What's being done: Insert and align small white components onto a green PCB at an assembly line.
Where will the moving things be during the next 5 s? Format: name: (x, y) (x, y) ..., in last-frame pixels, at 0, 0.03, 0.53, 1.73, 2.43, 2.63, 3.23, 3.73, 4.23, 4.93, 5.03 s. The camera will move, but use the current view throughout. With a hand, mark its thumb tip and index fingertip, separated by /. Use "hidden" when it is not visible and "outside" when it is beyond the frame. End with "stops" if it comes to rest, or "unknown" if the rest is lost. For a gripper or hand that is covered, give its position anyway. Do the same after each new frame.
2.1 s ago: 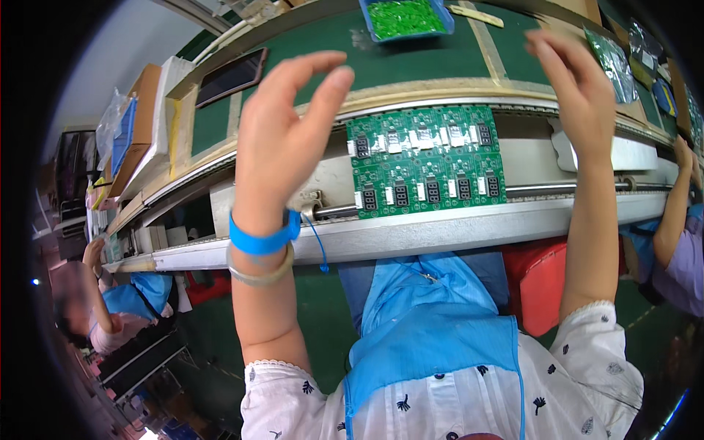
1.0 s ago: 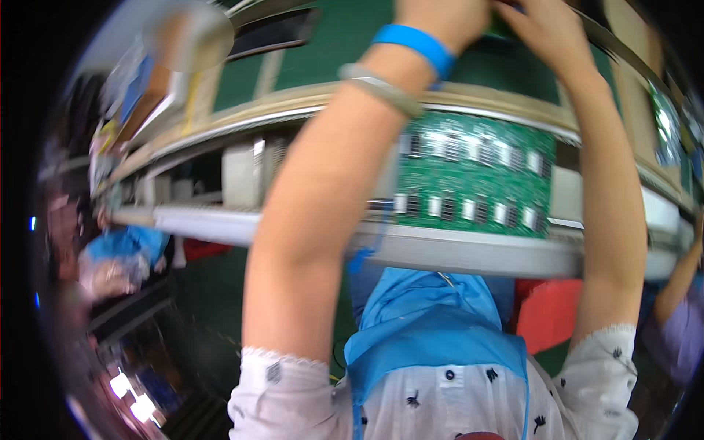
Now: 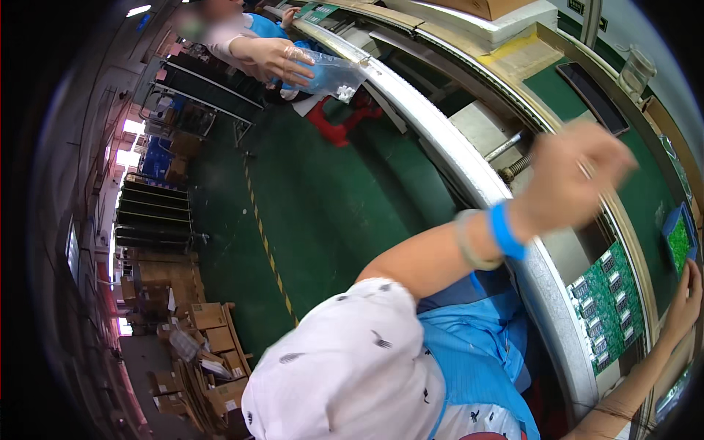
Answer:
left hand: (637, 177)/(638, 175) (581, 140)/(589, 140) (332, 93)/(342, 84) (640, 300)/(657, 289) (645, 240)/(648, 237) (644, 240)/(647, 239) (633, 225)/(634, 227) (661, 276)/(674, 258) (682, 271)/(687, 263) (698, 280)/(691, 286) (691, 270)/(687, 271)
right hand: (689, 266)/(693, 258) (687, 271)/(691, 263) (673, 289)/(675, 279) (669, 359)/(679, 344) unknown

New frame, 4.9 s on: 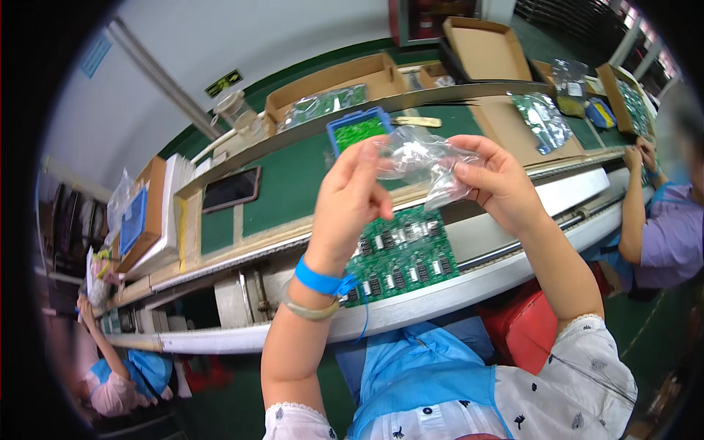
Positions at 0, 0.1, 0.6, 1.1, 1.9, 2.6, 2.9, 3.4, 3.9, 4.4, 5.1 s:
clear plastic bag of small white parts: (427, 163) (465, 140) (620, 130) (633, 146) (635, 156) hidden hidden hidden hidden hidden hidden
small green LED: hidden hidden hidden hidden hidden (330, 135) (308, 176) (315, 208) (322, 212) (329, 217) (331, 221)
left hand: (369, 146)/(388, 144) (361, 154)/(375, 147) (321, 170)/(335, 165) (345, 158)/(341, 146) (349, 147)/(347, 144) (326, 127)/(328, 131) (305, 169)/(316, 171) (310, 205)/(320, 199) (320, 212)/(324, 204) (324, 220)/(328, 212) (326, 223)/(330, 212)
right hand: (462, 165)/(449, 139) (502, 145)/(492, 124) (624, 147)/(628, 145) (640, 161)/(634, 153) (645, 161)/(640, 156) (485, 118)/(473, 101) (351, 146)/(347, 139) (355, 139)/(357, 133) (360, 137)/(361, 131) (352, 138)/(356, 134) (374, 173)/(365, 167)

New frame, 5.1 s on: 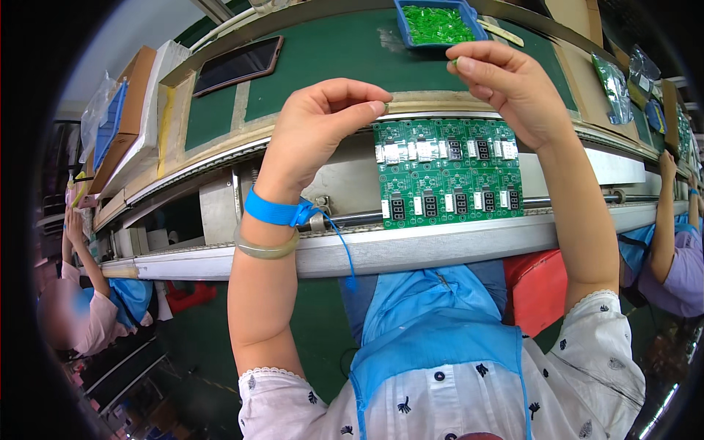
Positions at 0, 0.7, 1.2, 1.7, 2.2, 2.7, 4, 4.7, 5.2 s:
small green LED: (386, 107) (394, 108) (409, 111) (421, 110) (433, 105) (445, 93) (432, 101) (435, 101) (439, 101)
small green LED: (452, 67) (446, 125) (438, 138) (433, 144) (438, 143) stops
left hand: (379, 107)/(385, 95) (387, 111)/(388, 105) (391, 120)/(393, 110) (392, 123)/(393, 114) (397, 116)/(396, 116) (395, 114)/(393, 116) (397, 120)/(397, 121) stops
right hand: (464, 62)/(446, 52) (455, 124)/(443, 116) (451, 139)/(439, 128) (451, 148)/(437, 140) (454, 148)/(439, 138) (451, 144)/(438, 136) (451, 144)/(430, 128) stops

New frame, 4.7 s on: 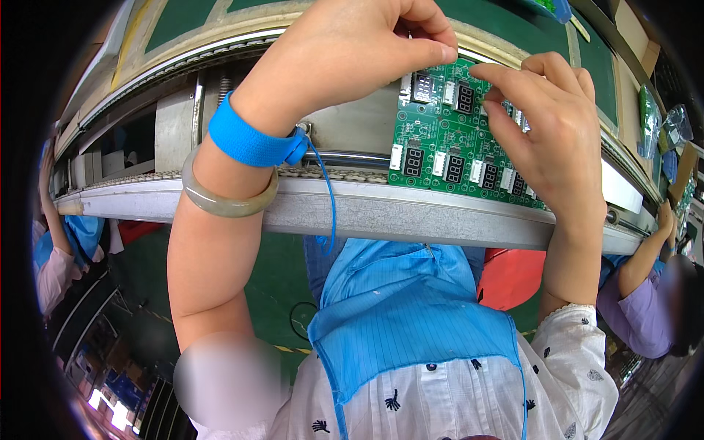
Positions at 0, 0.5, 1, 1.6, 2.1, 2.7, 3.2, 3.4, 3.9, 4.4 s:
small green LED: (455, 53) (455, 53) (454, 58) (438, 80) (441, 86) stops
left hand: (451, 48)/(443, 52) (450, 49)/(440, 51) (447, 56)/(445, 51) (416, 77)/(423, 68) (425, 83)/(424, 78) (422, 82)/(423, 73) outside unknown
right hand: (498, 104)/(477, 75) (496, 102)/(475, 74) (508, 95)/(493, 64) (545, 80)/(538, 55) (566, 86)/(556, 66) (575, 82)/(562, 65) unknown

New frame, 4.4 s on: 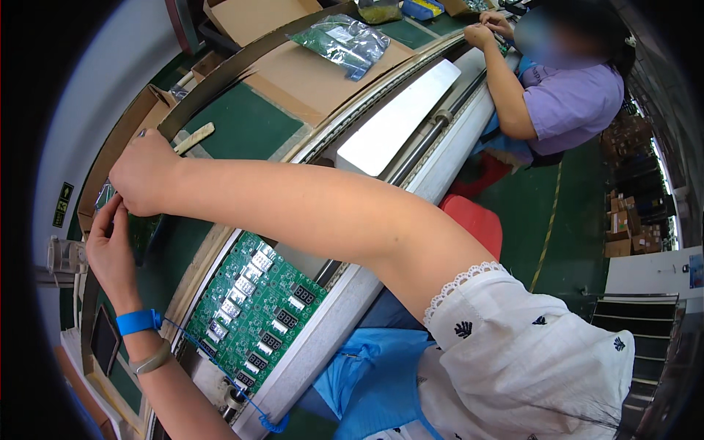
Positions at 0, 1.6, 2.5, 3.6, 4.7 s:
left hand: (118, 205)/(118, 195) (185, 337)/(184, 328) (182, 350)/(183, 339) (188, 339)/(188, 334) (193, 342)/(191, 336)
right hand: (133, 200)/(137, 189) (228, 304)/(220, 300) (227, 312)/(220, 312) (230, 316)/(222, 313) (224, 299)/(216, 298)

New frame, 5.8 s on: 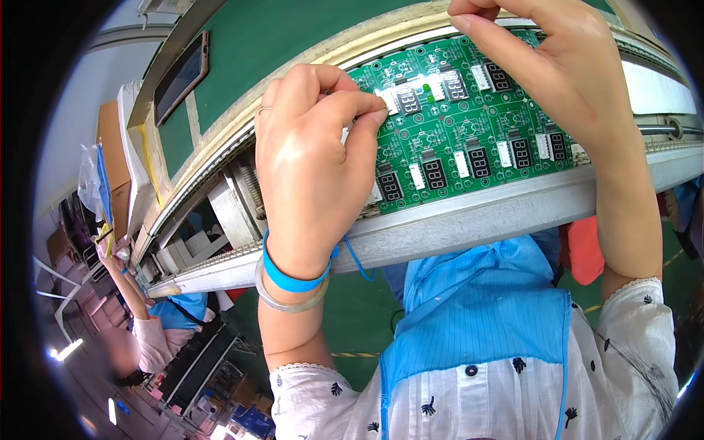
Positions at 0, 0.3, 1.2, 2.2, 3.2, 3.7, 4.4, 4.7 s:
small green LED: hidden hidden hidden hidden (448, 50) (438, 94) (427, 111) (410, 113)
small green LED: hidden hidden hidden hidden (353, 86) (367, 97) (319, 149) (317, 152)
left hand: (366, 117)/(368, 105) (367, 120)/(367, 108) outside outside (349, 104)/(347, 69) (351, 113)/(356, 91) (335, 161)/(341, 132) (332, 156)/(340, 126)

